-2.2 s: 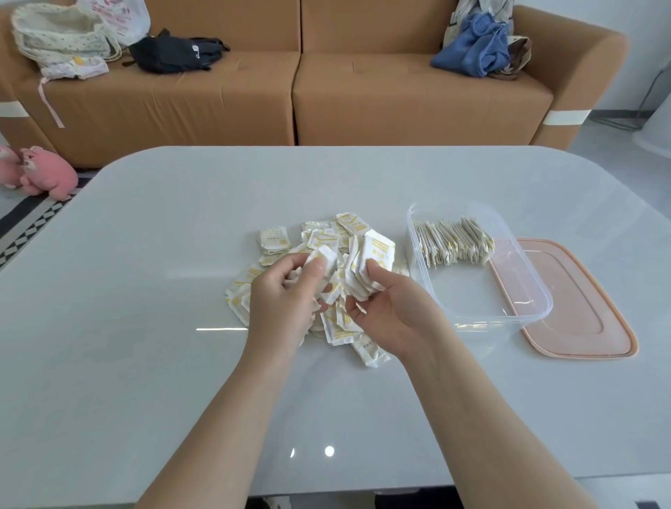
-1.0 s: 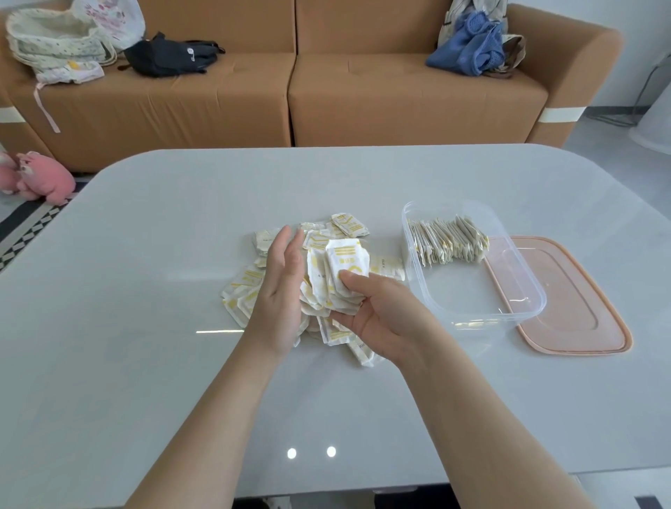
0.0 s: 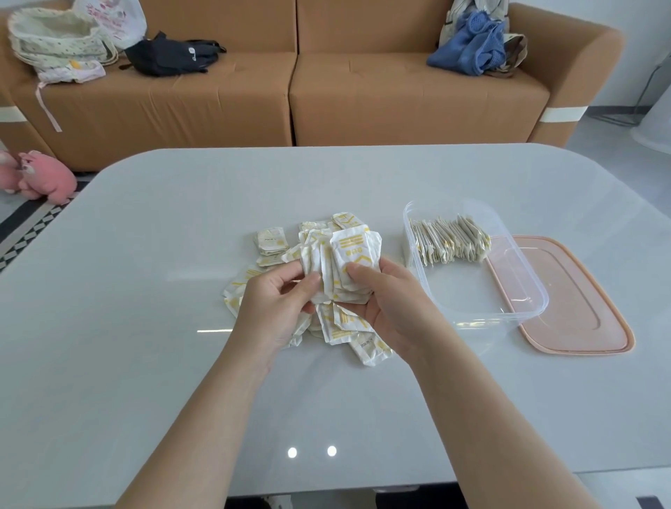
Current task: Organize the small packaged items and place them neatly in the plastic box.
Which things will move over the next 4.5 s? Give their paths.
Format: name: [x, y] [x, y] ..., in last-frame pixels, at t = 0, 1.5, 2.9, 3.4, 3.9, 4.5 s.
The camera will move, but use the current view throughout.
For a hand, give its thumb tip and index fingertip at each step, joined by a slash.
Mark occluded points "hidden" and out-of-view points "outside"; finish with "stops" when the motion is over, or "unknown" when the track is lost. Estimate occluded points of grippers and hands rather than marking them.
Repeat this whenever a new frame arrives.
bunch of white and yellow packets: [342, 263] [336, 279] [461, 226] [438, 268] [435, 275] [435, 275]
left hand: [315, 271]/[326, 283] [326, 285]/[327, 284] [324, 283]/[335, 278] [321, 285]/[335, 283] [329, 290]/[267, 251] [311, 277]/[308, 260]
right hand: [347, 270]/[334, 262] [349, 287]/[342, 274] [468, 233]/[474, 234] [433, 278]/[433, 265] [369, 265]/[363, 246] [333, 295]/[343, 260]

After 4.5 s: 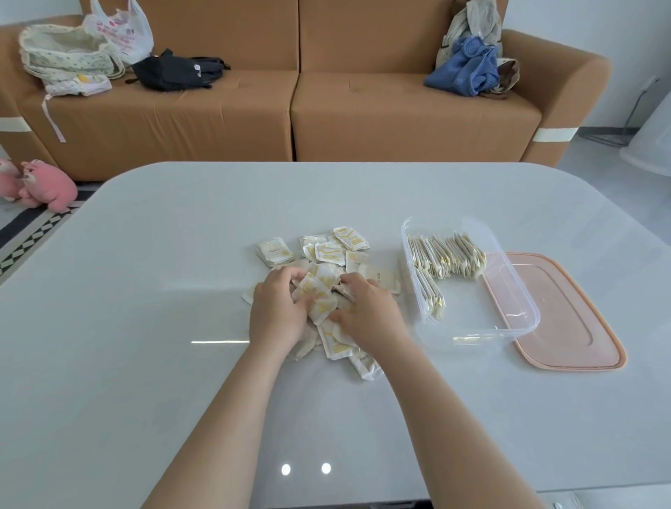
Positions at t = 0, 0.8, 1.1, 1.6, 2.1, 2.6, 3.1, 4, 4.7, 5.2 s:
bunch of white and yellow packets: [319, 296] [352, 288] [352, 282] [338, 280] [334, 277] [334, 276] [319, 278] [321, 289] [333, 284] [334, 294]
left hand: [311, 290]/[308, 273] [324, 294]/[311, 290] [325, 279]/[322, 274] [303, 272]/[299, 266] [305, 267]/[308, 264] [323, 263]/[320, 262] [292, 261]/[292, 261] [308, 275]/[304, 276] [333, 277]/[328, 273] [302, 268]/[323, 274]
right hand: [333, 308]/[343, 274] [365, 270]/[364, 271] [367, 266]/[360, 264] [352, 267]/[352, 266] [358, 266]/[351, 266] [354, 272]/[348, 275] [356, 267]/[345, 269] [348, 287]/[345, 299] [354, 265]/[357, 296] [341, 272]/[334, 293]

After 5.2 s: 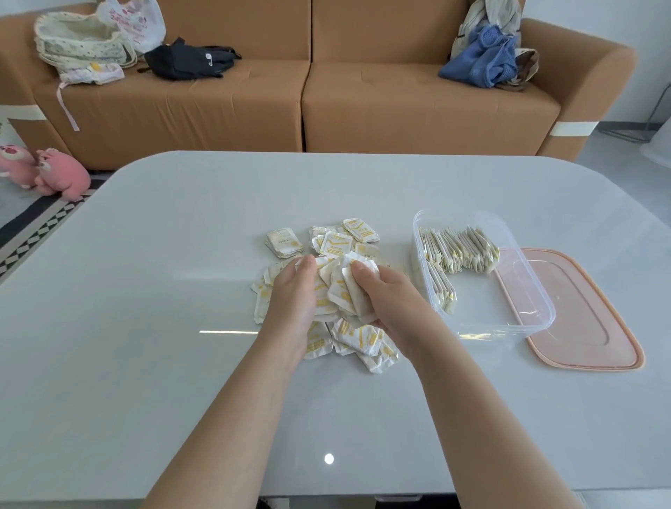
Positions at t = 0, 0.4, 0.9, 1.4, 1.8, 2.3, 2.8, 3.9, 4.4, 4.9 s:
left hand: [312, 258]/[333, 265] [329, 268]/[343, 277] [329, 262]/[338, 290] [348, 284]/[352, 300] [334, 277]/[339, 300] [329, 297]/[345, 272] [335, 297]/[343, 256] [314, 259]/[330, 240] [310, 257]/[331, 246] [318, 259]/[330, 260]
right hand: [351, 263]/[343, 284] [375, 255]/[355, 263] [360, 260]/[353, 269] [365, 273]/[350, 277] [357, 278]/[344, 272] [352, 281]/[351, 259] [345, 286]/[347, 279] [350, 300]/[352, 269] [345, 288]/[351, 291] [346, 288]/[350, 288]

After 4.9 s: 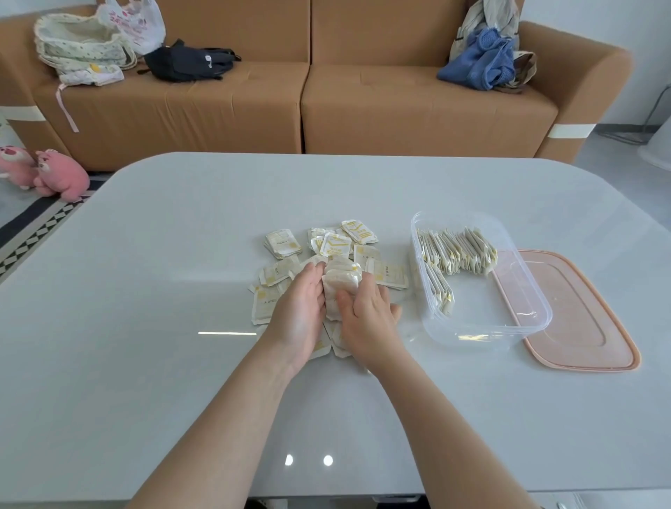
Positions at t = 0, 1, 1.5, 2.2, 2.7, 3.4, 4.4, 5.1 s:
bunch of white and yellow packets: [341, 285] [469, 265] [458, 286] stops
bunch of white and yellow packets: hidden hidden hidden hidden [317, 265] [327, 277] [321, 267] [325, 269]
left hand: [316, 260]/[328, 261] [305, 280]/[325, 275] [304, 289]/[327, 279] [301, 286]/[318, 279] [300, 249]/[273, 228] [325, 309]/[310, 255] [297, 266]/[299, 266] [317, 265]/[321, 257]
right hand: [344, 289]/[348, 289] [476, 267]/[477, 271] [472, 279]/[461, 291] [445, 268]/[461, 248] [355, 248]/[362, 230] [344, 311]/[340, 252] [367, 272]/[371, 270] [340, 285]/[343, 282]

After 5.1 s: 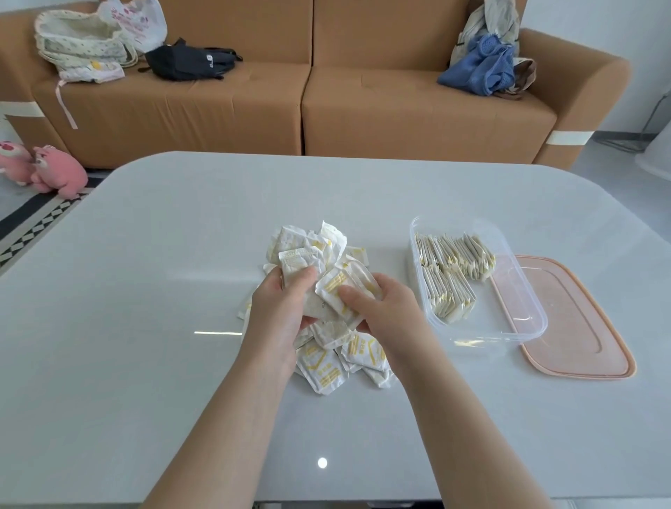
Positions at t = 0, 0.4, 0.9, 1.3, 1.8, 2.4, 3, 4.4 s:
bunch of white and yellow packets: [323, 272] [313, 272] [304, 274] [306, 268] [327, 275] [329, 273] [342, 271] [334, 286]
left hand: [316, 268]/[319, 260] [310, 266]/[315, 261] [300, 258]/[305, 253] [281, 261]/[283, 256] [327, 279]/[332, 269] [312, 262]/[317, 262] [310, 269]/[314, 270] [325, 279]/[323, 276]
right hand: [338, 289]/[341, 286] [330, 300]/[328, 306] [316, 314]/[326, 315] [342, 281]/[336, 281] [356, 270]/[361, 261] [359, 268]/[350, 283] [388, 256]/[372, 250] [356, 278]/[348, 265]

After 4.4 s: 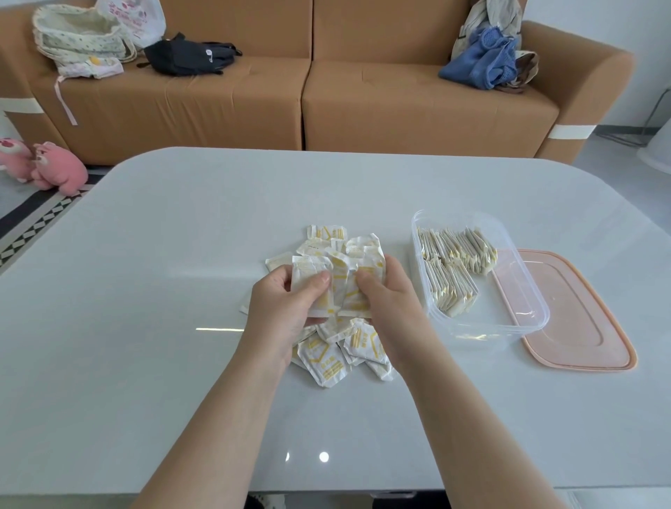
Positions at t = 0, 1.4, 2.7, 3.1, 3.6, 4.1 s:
left hand: [327, 273]/[325, 270] [326, 265]/[348, 279] [289, 267]/[299, 276] [319, 260]/[335, 275] [323, 283]/[324, 297] [319, 279]/[316, 275]
right hand: [359, 272]/[350, 259] [360, 275]/[347, 267] [359, 276]/[348, 278] [357, 281]/[345, 285] [347, 283]/[346, 286] [340, 289]/[340, 287]

